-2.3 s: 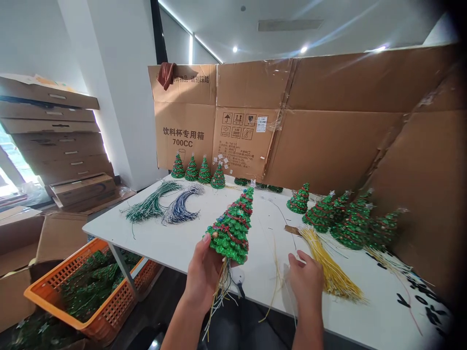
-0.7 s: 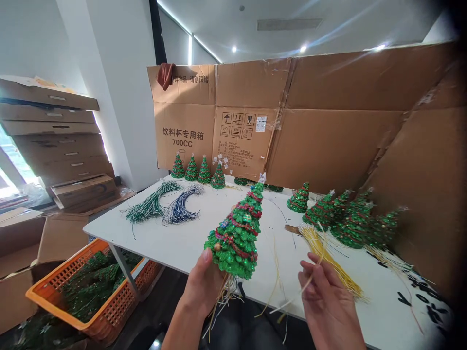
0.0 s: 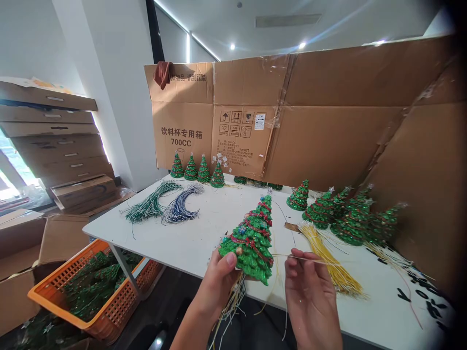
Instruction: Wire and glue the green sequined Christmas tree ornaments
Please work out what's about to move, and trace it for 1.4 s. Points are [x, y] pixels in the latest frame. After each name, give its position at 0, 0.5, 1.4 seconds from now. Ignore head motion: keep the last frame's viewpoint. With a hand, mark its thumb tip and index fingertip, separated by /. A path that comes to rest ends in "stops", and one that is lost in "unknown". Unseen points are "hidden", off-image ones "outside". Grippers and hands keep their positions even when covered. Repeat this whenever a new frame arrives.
green sequined Christmas tree ornament: [252, 243] [251, 241] [245, 236]
single yellow wire: [306, 259] [304, 254] [332, 297]
left hand: [234, 251]/[244, 235] [251, 266]/[244, 238] [266, 273]/[227, 229]
right hand: [305, 256]/[302, 253] [275, 250]/[273, 244] [312, 282]/[316, 282]

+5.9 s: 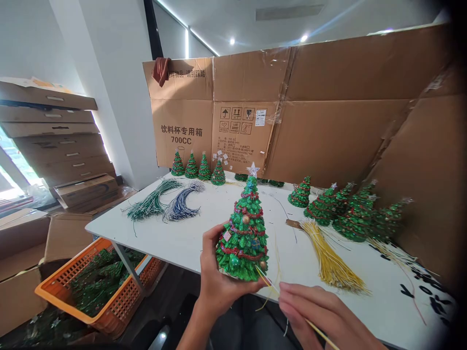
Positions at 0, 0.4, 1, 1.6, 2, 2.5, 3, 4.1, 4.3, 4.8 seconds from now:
green sequined Christmas tree ornament: [244, 236] [250, 239] [264, 247] [281, 250] [280, 248] [298, 254] [291, 251] [266, 245] stops
single yellow wire: hidden [313, 308] [285, 315] [341, 308] [324, 270] [254, 259] [253, 263] hidden hidden hidden
left hand: [270, 284]/[225, 227] [274, 290]/[230, 228] [284, 304]/[243, 232] [267, 271]/[276, 265] [265, 269]/[269, 271] [231, 253]/[232, 261] [244, 267]/[254, 265] [254, 263]/[264, 272] [256, 265]/[263, 274] [256, 267]/[267, 264]

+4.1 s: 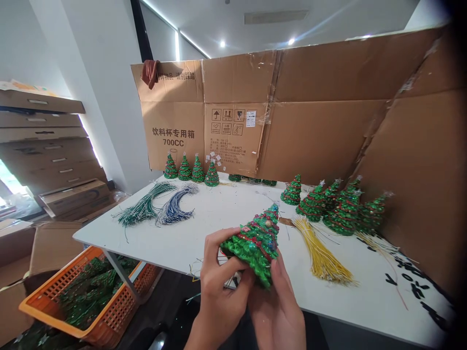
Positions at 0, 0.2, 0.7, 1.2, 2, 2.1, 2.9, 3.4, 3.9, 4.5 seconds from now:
green sequined Christmas tree ornament: [256, 244] [258, 244] [255, 245] [257, 244] [255, 243] [256, 244] [260, 241] [218, 221] [169, 213] [189, 213]
white hot glue gun with red trigger: [209, 256] [209, 256] [209, 256] [209, 256] [209, 256] [209, 256] [209, 256] [209, 256] [214, 253] [238, 245]
left hand: [244, 262]/[254, 271] [246, 264]/[253, 272] [247, 265]/[256, 262] [247, 264]/[257, 263] [242, 262]/[252, 264] [243, 262]/[252, 264] [263, 279]/[261, 257] [201, 240]/[209, 231] [178, 237]/[163, 224] [206, 235]/[195, 229]
right hand: [275, 254]/[269, 231] [273, 254]/[271, 229] [269, 254]/[269, 226] [270, 257]/[270, 228] [267, 253]/[264, 231] [269, 254]/[266, 231] [270, 254]/[273, 233] [254, 245]/[247, 236] [223, 258]/[220, 247] [250, 251]/[237, 249]

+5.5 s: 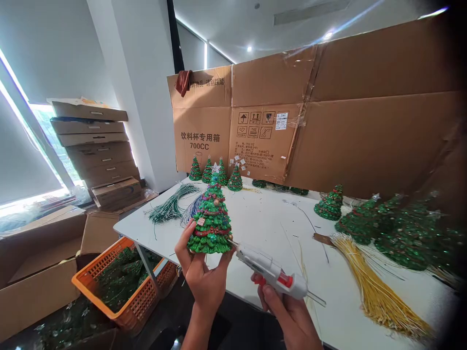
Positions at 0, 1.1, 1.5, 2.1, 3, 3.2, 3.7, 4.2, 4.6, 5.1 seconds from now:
green sequined Christmas tree ornament: [212, 219] [209, 218] [209, 217] [227, 223] [272, 245] [294, 261] [299, 267] stops
white hot glue gun with red trigger: [270, 271] [269, 272] [272, 271] [257, 263] hidden hidden hidden hidden hidden hidden
left hand: [226, 243]/[215, 234] [225, 241]/[214, 234] [225, 240]/[215, 233] [234, 255]/[217, 228] [284, 298]/[272, 261] [303, 320]/[293, 281] [285, 292]/[296, 283] [282, 289]/[296, 277] [282, 288]/[297, 276] [282, 289]/[297, 280]
right hand: [265, 282]/[256, 274] [262, 285]/[257, 280] [264, 283]/[260, 271] [260, 268]/[259, 259] [317, 272]/[296, 247] [318, 281]/[304, 250] [313, 290]/[307, 252] [308, 288]/[305, 251] [308, 289]/[307, 249] [310, 293]/[305, 248]

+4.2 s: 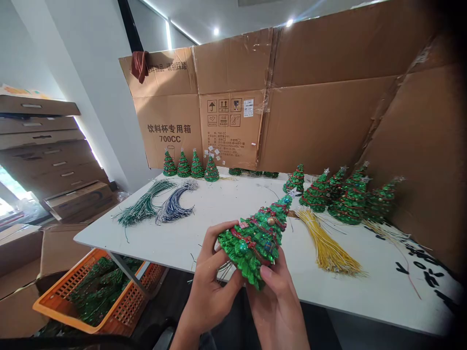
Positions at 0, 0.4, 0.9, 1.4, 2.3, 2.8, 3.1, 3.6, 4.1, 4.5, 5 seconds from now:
green sequined Christmas tree ornament: [255, 242] [255, 242] [255, 243] [255, 243] [259, 246] [260, 244] [262, 244] [264, 245] stops
left hand: [244, 263]/[254, 249] [244, 262]/[255, 249] [244, 262]/[255, 252] [246, 265]/[255, 258] [260, 309]/[256, 269] [259, 311]/[254, 274] [259, 307]/[256, 269] [261, 306]/[256, 273] [261, 309]/[256, 273] [262, 310]/[256, 272] [262, 318]/[258, 273]
right hand: [262, 257]/[262, 226] [262, 257]/[266, 224] [263, 261]/[263, 223] [262, 262]/[263, 225] [265, 267]/[270, 227] [262, 266]/[271, 226] [264, 265]/[271, 227] [271, 265]/[272, 224] [268, 267]/[276, 224] [266, 268]/[274, 227] [267, 270]/[277, 228]

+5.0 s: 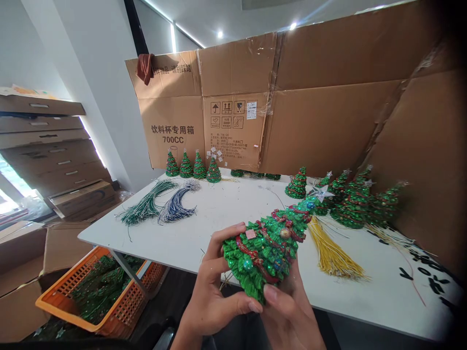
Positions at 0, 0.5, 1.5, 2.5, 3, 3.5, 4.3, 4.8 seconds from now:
green sequined Christmas tree ornament: [268, 249] [269, 250] [270, 244] [281, 253] [273, 259] [262, 255] [211, 217] [210, 218]
left hand: [265, 318]/[261, 274] [261, 323]/[258, 279] [266, 291]/[255, 264] [274, 302]/[250, 239] [248, 285]/[250, 244] [249, 277]/[251, 252] [178, 239]/[200, 219] [180, 241]/[200, 220]
right hand: [270, 272]/[279, 230] [272, 274]/[278, 232] [284, 261]/[280, 228] [298, 255]/[281, 237] [293, 249]/[285, 231] unknown

